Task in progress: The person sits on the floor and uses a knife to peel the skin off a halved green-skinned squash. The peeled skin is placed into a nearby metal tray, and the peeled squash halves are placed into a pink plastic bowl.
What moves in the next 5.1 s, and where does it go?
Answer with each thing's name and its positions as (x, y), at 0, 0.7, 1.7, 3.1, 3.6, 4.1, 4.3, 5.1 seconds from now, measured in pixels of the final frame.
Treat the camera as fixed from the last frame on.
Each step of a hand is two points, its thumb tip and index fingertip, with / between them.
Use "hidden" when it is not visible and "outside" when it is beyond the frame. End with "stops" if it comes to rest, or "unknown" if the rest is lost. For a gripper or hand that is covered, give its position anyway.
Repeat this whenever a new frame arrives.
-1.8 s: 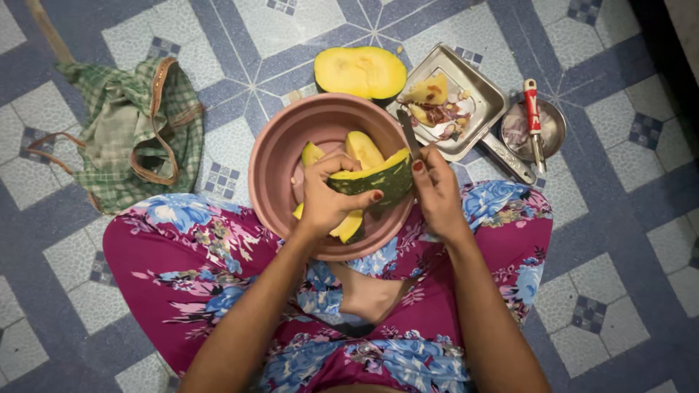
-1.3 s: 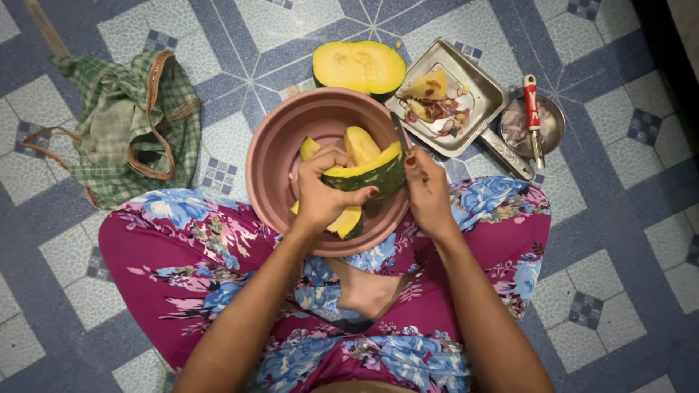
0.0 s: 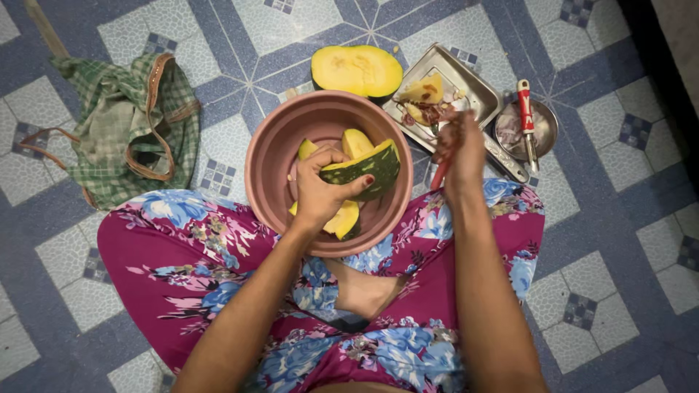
green-skinned squash wedge: (365, 171) (358, 173) (355, 168) (360, 168) (359, 169) (357, 169) (360, 166) (350, 166)
red-handled knife: (453, 142) (397, 155) (453, 127) (403, 151) (397, 157) (400, 157) (451, 135) (392, 152)
left hand: (369, 181)/(350, 171) (367, 184)/(346, 173) (360, 174)/(342, 167) (367, 181)/(345, 171) (368, 182)/(343, 173) (368, 180)/(342, 171) (366, 180)/(343, 172) (356, 167)/(343, 164)
right hand: (469, 113)/(445, 120) (390, 158)/(397, 165) (466, 103)/(454, 127) (389, 163)/(403, 157) (392, 162)/(387, 174) (395, 159)/(398, 171) (448, 125)/(440, 154) (375, 165)/(395, 153)

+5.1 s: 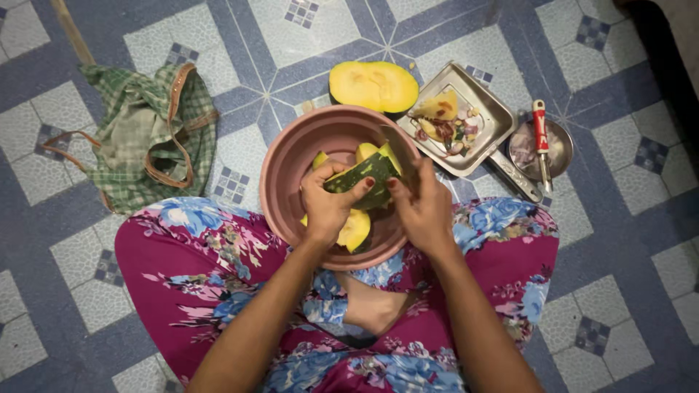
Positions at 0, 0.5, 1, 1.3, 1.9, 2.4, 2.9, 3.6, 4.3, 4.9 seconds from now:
red-handled knife: (406, 168) (397, 167) (390, 170) (421, 168) (476, 143) (402, 168) (396, 174) (472, 148) (476, 145) (397, 166)
right hand: (390, 181)/(409, 169) (383, 173)/(401, 173) (384, 169)/(389, 186) (424, 157)/(422, 163) (496, 125)/(469, 138) (380, 177)/(403, 178) (383, 174)/(386, 187) (470, 135)/(458, 160) (495, 125)/(466, 145) (380, 172)/(402, 177)

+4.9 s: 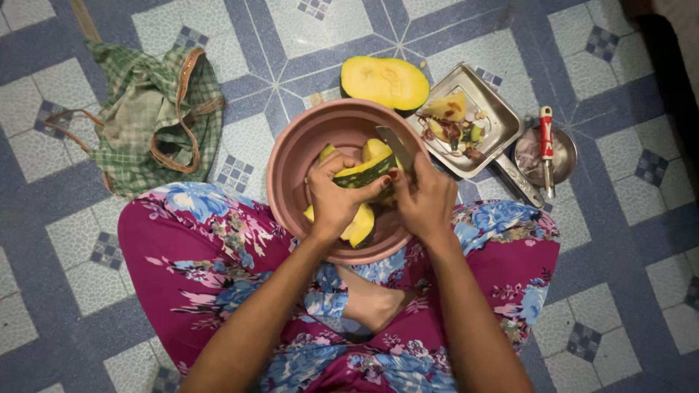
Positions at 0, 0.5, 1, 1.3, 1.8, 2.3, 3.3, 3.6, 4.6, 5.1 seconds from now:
green-skinned squash wedge: (368, 172) (370, 167) (371, 169) (373, 168) (368, 165) (365, 166) (367, 161) (366, 161) (361, 159) (359, 156)
red-handled knife: (407, 163) (401, 166) (502, 136) (509, 136) (460, 142) (400, 161) (488, 143) (487, 163) (390, 158) (384, 160)
left hand: (383, 179)/(363, 173) (385, 180)/(359, 171) (380, 174)/(366, 167) (377, 172)/(365, 166) (369, 164)/(362, 162) (372, 170)/(362, 166) (369, 162)/(362, 158) (363, 159)/(360, 157) (358, 159)/(359, 155) (357, 158)/(355, 153)
right hand: (390, 167)/(410, 174) (393, 167)/(407, 184) (502, 127)/(482, 151) (520, 127)/(493, 150) (453, 152)/(450, 151) (381, 170)/(407, 167) (491, 129)/(475, 157) (509, 135)/(489, 155) (377, 170)/(396, 168) (377, 163)/(392, 175)

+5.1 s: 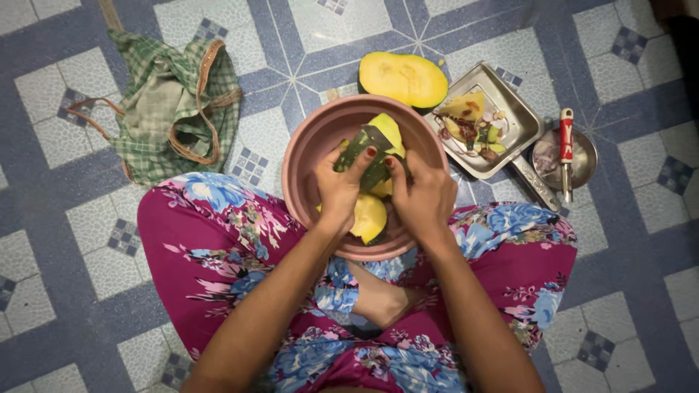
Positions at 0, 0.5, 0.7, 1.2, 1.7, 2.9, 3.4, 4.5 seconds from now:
green-skinned squash wedge: (372, 151) (372, 153) (373, 154) (383, 149) (389, 148) (383, 144) (391, 149) (389, 142)
red-handled knife: (398, 156) (514, 145) (511, 141) (415, 161) (425, 152) (517, 137) (457, 146) (433, 142)
left hand: (370, 153)/(368, 149) (368, 147)/(368, 147) (365, 147)/(368, 146) (375, 155)/(384, 150) (391, 167)/(392, 154) (389, 160)/(380, 147) (395, 164)/(384, 151) (396, 163)/(373, 148)
right hand: (390, 158)/(404, 171) (500, 132)/(507, 148) (496, 131)/(509, 137) (393, 174)/(417, 168) (408, 163)/(433, 152) (506, 128)/(511, 143) (444, 148)/(451, 154) (426, 143)/(436, 153)

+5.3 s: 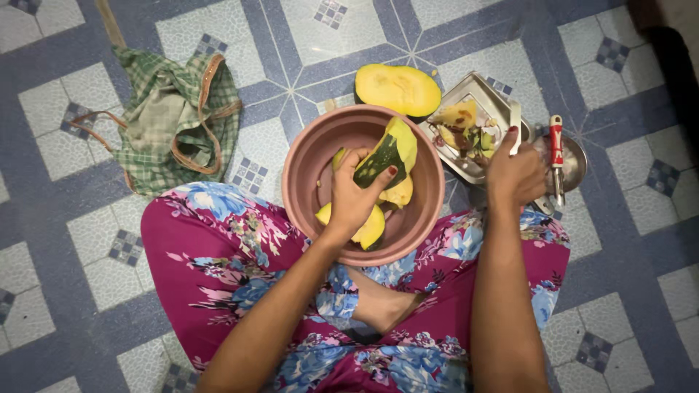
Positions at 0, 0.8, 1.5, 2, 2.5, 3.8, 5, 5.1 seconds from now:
red-handled knife: (514, 147) (425, 154) (414, 163) (490, 152) (483, 163) (410, 156) (528, 137) (531, 134)
left hand: (393, 169)/(382, 159) (400, 185)/(385, 165) (399, 182)/(380, 163) (394, 173)/(381, 161) (375, 162)/(375, 153) (386, 163)/(372, 147) (366, 157)/(370, 148) (365, 155)/(369, 148)
right hand: (512, 131)/(514, 155) (404, 164)/(429, 159) (405, 163)/(429, 179) (501, 133)/(490, 162) (506, 140)/(485, 157) (396, 150)/(408, 169) (519, 118)/(521, 147) (520, 119)/(519, 144)

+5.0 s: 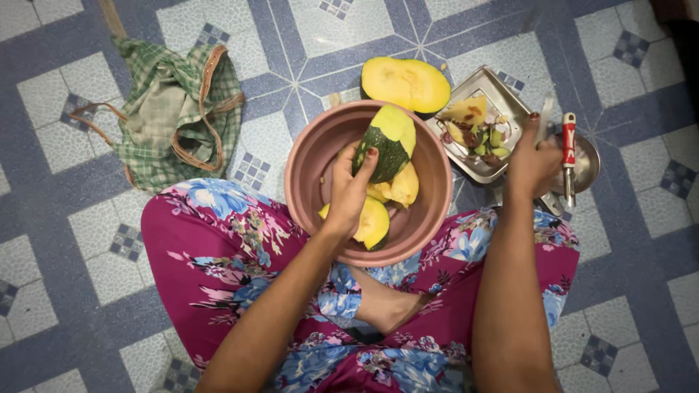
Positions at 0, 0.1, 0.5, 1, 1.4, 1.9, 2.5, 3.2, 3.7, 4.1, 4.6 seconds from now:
green-skinned squash wedge: (386, 143) (385, 142) (380, 137) (424, 153) (419, 199) (417, 178) (410, 180) (406, 174) (403, 167) (398, 163) (403, 167)
red-handled knife: (540, 136) (543, 133) (426, 173) (477, 157) (466, 181) (483, 157) (452, 156) (443, 153) (507, 142) (490, 156) (448, 155)
left hand: (372, 153)/(376, 144) (372, 151)/(376, 143) (364, 147)/(379, 135) (396, 170)/(364, 110) (411, 240)/(425, 161) (409, 207)/(399, 148) (404, 210)/(398, 151) (406, 205)/(396, 149) (409, 197)/(389, 138) (407, 193)/(387, 137) (410, 198)/(394, 141)
right hand: (532, 117)/(531, 147) (533, 118)/(530, 144) (403, 178)/(413, 151) (450, 177)/(438, 164) (448, 193)/(444, 172) (489, 153)/(474, 161) (446, 163)/(448, 173) (439, 151)/(451, 174) (519, 130)/(503, 154) (518, 136)/(488, 138) (436, 162)/(441, 164)

